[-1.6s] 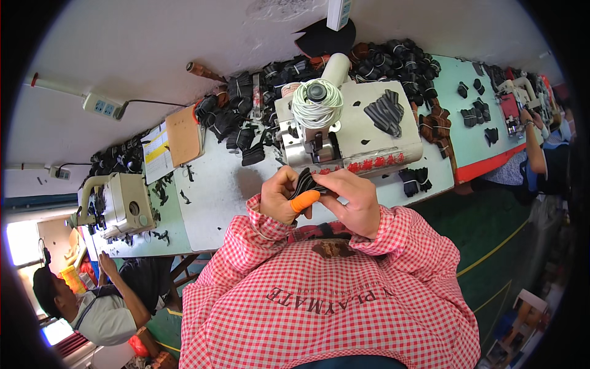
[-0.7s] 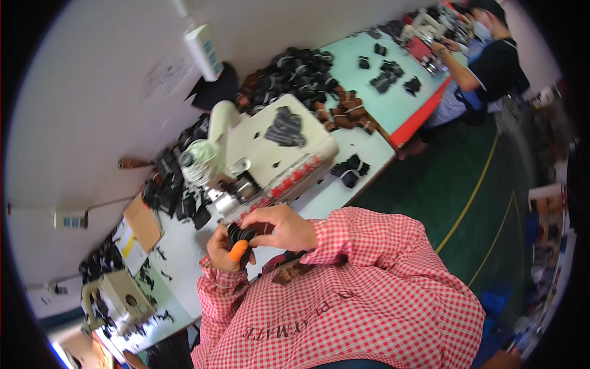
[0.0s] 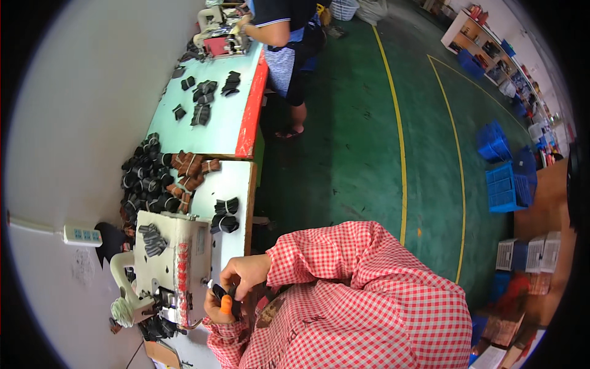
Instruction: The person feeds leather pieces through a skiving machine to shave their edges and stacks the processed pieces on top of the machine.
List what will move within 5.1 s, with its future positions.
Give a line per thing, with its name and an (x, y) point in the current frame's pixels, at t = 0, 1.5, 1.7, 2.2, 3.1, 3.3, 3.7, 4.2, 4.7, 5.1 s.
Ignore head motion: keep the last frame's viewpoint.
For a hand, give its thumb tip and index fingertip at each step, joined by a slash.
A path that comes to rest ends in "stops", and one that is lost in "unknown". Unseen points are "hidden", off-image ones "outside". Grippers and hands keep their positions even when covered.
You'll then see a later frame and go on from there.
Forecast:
stack of black leather pieces: (226, 297) (185, 268) (177, 268) (188, 294) (184, 312) (186, 316) (184, 315) (184, 310) (184, 309) (182, 303)
left hand: (225, 293)/(225, 290) (195, 270)/(170, 260) (186, 272)/(156, 269) (195, 301)/(181, 291) (172, 313)/(181, 308) stops
right hand: (240, 299)/(232, 293) (186, 271)/(174, 266) (185, 268)/(173, 259) (189, 299)/(183, 293) (180, 294)/(174, 285) (181, 292)/(177, 284) (185, 287)/(181, 283) (182, 290)/(178, 287) stops

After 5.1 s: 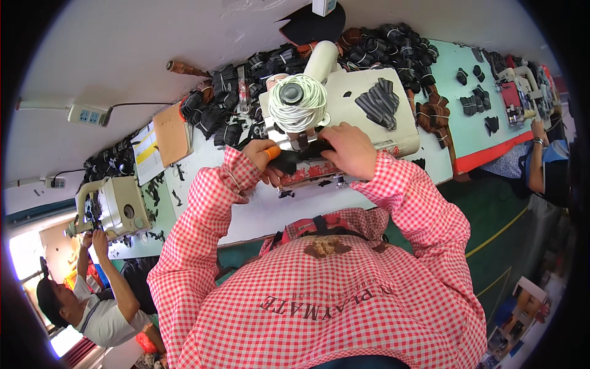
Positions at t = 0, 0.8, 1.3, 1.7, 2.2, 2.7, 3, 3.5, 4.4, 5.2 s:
stack of black leather pieces: (301, 156) (315, 151) (324, 144) (357, 133) (342, 151) (325, 173) (322, 170) (319, 180) (308, 177) (287, 164)
left hand: (277, 149)/(286, 155) (275, 148)/(285, 152) (293, 164)/(294, 161) (343, 145)/(342, 108) (355, 144)/(356, 141) (326, 183)/(322, 166) (321, 176)/(316, 164) (317, 197)/(308, 166) (290, 166)/(311, 170) (279, 149)/(290, 160)
right hand: (327, 154)/(325, 144) (327, 156)/(324, 142) (336, 148)/(334, 135) (368, 149)/(374, 137) (357, 171)/(358, 153) (329, 176)/(330, 161) (324, 176)/(324, 160) (326, 183)/(324, 169) (318, 173)/(318, 167) (318, 154)/(323, 153)

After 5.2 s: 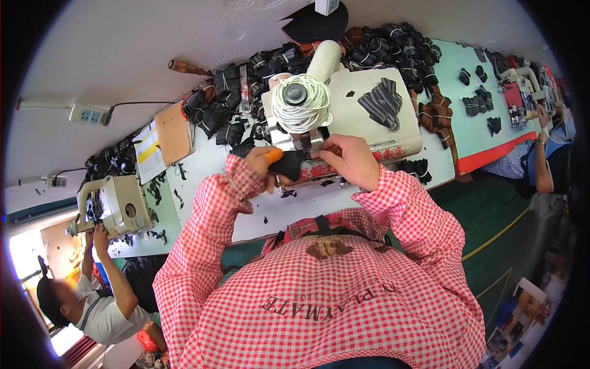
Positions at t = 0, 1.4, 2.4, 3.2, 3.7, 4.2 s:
stack of black leather pieces: (289, 164) (308, 160) (315, 156) (371, 121) (376, 124) (379, 126)
stack of black leather pieces: (242, 148) (242, 148) (242, 148) (248, 148) (250, 146) (250, 167)
left hand: (281, 149)/(292, 159) (287, 149)/(296, 155) (282, 150)/(291, 155) (244, 160)/(239, 143) (253, 160)/(238, 140) (258, 180)/(250, 168)
right hand: (320, 154)/(325, 152) (324, 158)/(323, 148) (325, 160)/(322, 149) (370, 134)/(374, 117) (379, 133)/(383, 120) (319, 190)/(317, 174)

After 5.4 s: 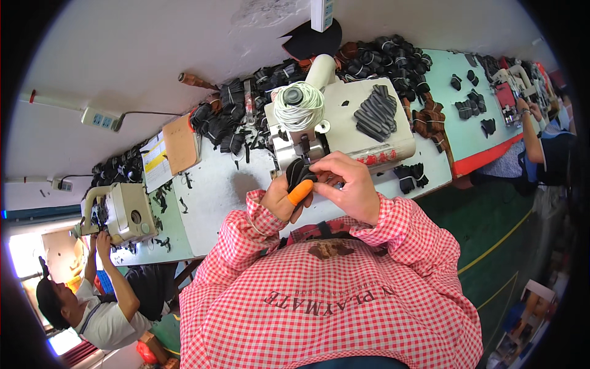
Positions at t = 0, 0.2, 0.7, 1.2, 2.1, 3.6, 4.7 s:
stack of black leather pieces: (299, 173) (298, 176) (308, 183) (312, 178) (356, 148) (360, 143) (359, 158)
left hand: (306, 180)/(312, 187) (304, 182)/(309, 194) (312, 188)/(317, 193) (308, 176)/(317, 191) (348, 162)/(343, 147) (343, 152)/(347, 134) (341, 164)/(350, 130)
right hand: (318, 187)/(314, 170) (315, 190)/(312, 172) (317, 195)/(316, 181) (319, 200)/(320, 188) (359, 159)/(357, 138) (363, 142)/(366, 134) (352, 166)/(351, 151)

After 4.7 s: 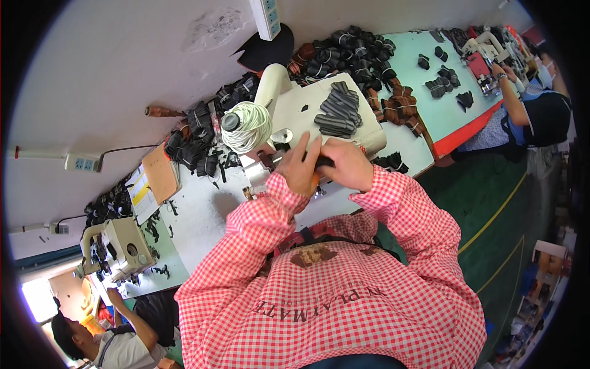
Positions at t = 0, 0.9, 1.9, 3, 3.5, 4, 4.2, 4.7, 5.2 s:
stack of black leather pieces: (324, 162) (280, 186) (263, 189) (263, 183) (279, 179) (281, 175) (289, 169) (286, 170) (286, 173)
left hand: (312, 169)/(313, 135) (260, 179)/(281, 179) (259, 172)/(267, 180) (254, 172)/(262, 175) (260, 171)/(269, 176) (260, 176)/(268, 178) (251, 177)/(259, 177) (253, 177)/(261, 178) (268, 187)/(270, 187)
right hand: (323, 170)/(320, 154) (285, 184)/(284, 178) (289, 174)/(293, 168) (298, 171)/(296, 165) (297, 174)/(294, 165) (294, 173)/(289, 162) (300, 170)/(297, 159) (295, 171)/(292, 161) (295, 175)/(291, 165)

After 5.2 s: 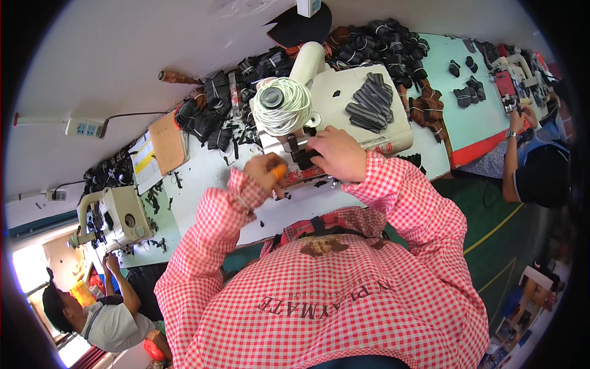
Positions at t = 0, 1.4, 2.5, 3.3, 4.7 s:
stack of black leather pieces: (306, 158) (295, 177) (300, 172) (277, 165) (287, 162)
left hand: (284, 170)/(286, 169) (296, 184)/(295, 165) (281, 161)/(298, 163) (268, 152)/(276, 158) (267, 155)/(277, 159)
right hand: (315, 161)/(313, 150) (296, 186)/(300, 158) (307, 170)/(307, 164) (316, 156)/(315, 148) (313, 158)/(312, 146)

